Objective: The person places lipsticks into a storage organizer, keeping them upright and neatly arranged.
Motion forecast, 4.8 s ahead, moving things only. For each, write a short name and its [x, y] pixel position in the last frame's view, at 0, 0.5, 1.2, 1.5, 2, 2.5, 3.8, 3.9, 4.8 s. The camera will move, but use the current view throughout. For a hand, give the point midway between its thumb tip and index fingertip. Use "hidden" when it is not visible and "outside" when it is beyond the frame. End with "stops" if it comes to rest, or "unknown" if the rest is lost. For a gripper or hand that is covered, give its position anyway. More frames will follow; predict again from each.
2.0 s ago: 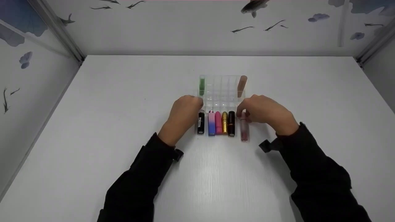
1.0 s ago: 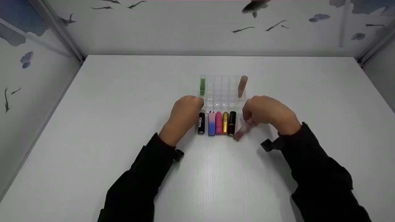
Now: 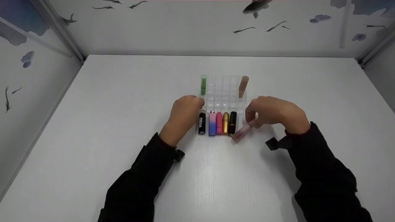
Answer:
pink gradient lip gloss tube: [245, 130] [235, 112] [226, 96] [224, 94] [222, 92] [222, 90] [226, 100] [226, 101] [228, 102]
left hand: [203, 108] [211, 101] [217, 102] [214, 100] [212, 97] [212, 97] [221, 114] [222, 116] [226, 120]
right hand: [256, 127] [246, 113] [237, 97] [236, 95] [236, 93] [236, 91] [235, 91] [235, 92] [231, 90]

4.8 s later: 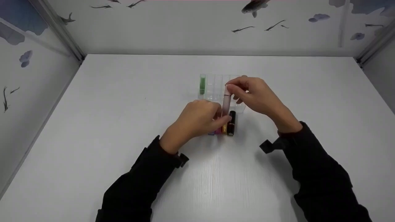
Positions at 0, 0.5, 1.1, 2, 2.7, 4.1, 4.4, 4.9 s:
pink gradient lip gloss tube: [226, 102] [227, 103] [227, 102] [229, 93] [236, 79] [234, 84] stops
left hand: [224, 119] [226, 121] [227, 122] [220, 111] [207, 105] stops
right hand: [229, 89] [228, 90] [228, 91] [232, 82] [240, 74] [238, 80] [238, 78] [240, 75]

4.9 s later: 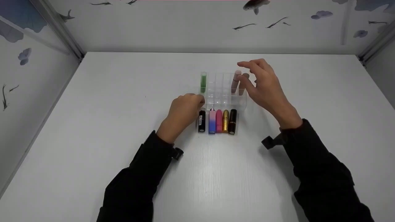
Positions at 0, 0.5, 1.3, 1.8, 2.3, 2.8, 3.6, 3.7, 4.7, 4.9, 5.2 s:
left hand: [206, 105] [206, 105] [206, 105] [206, 105] [206, 103] [205, 105] [204, 105] [205, 105] [203, 118] stops
right hand: [241, 73] [237, 77] [244, 106] [246, 108] stops

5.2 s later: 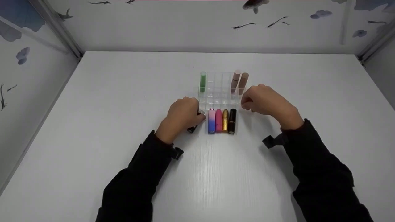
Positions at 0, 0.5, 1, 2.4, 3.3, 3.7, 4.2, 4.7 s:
black lipstick with clear silver cap: [196, 122] [196, 122] [196, 121] [213, 101] [223, 96] [222, 92] stops
left hand: [202, 119] [200, 118] [201, 116] [215, 102] [220, 99] [219, 95] [219, 92] [218, 91]
right hand: [246, 109] [245, 109] [245, 109] [246, 109] [242, 104] [233, 100] [231, 102] [232, 104]

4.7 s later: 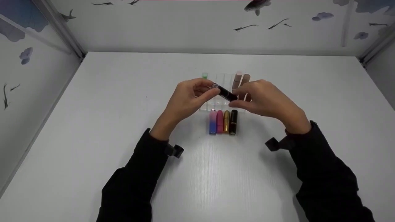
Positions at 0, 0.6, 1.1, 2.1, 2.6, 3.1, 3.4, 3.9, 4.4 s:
black lipstick with clear silver cap: [225, 93] [222, 99] [221, 99] [219, 103] [219, 104] [219, 104] [219, 103] [217, 103] [215, 101]
right hand: [233, 105] [231, 114] [229, 116] [226, 121] [225, 123] [225, 123] [225, 123] [245, 110] [247, 110]

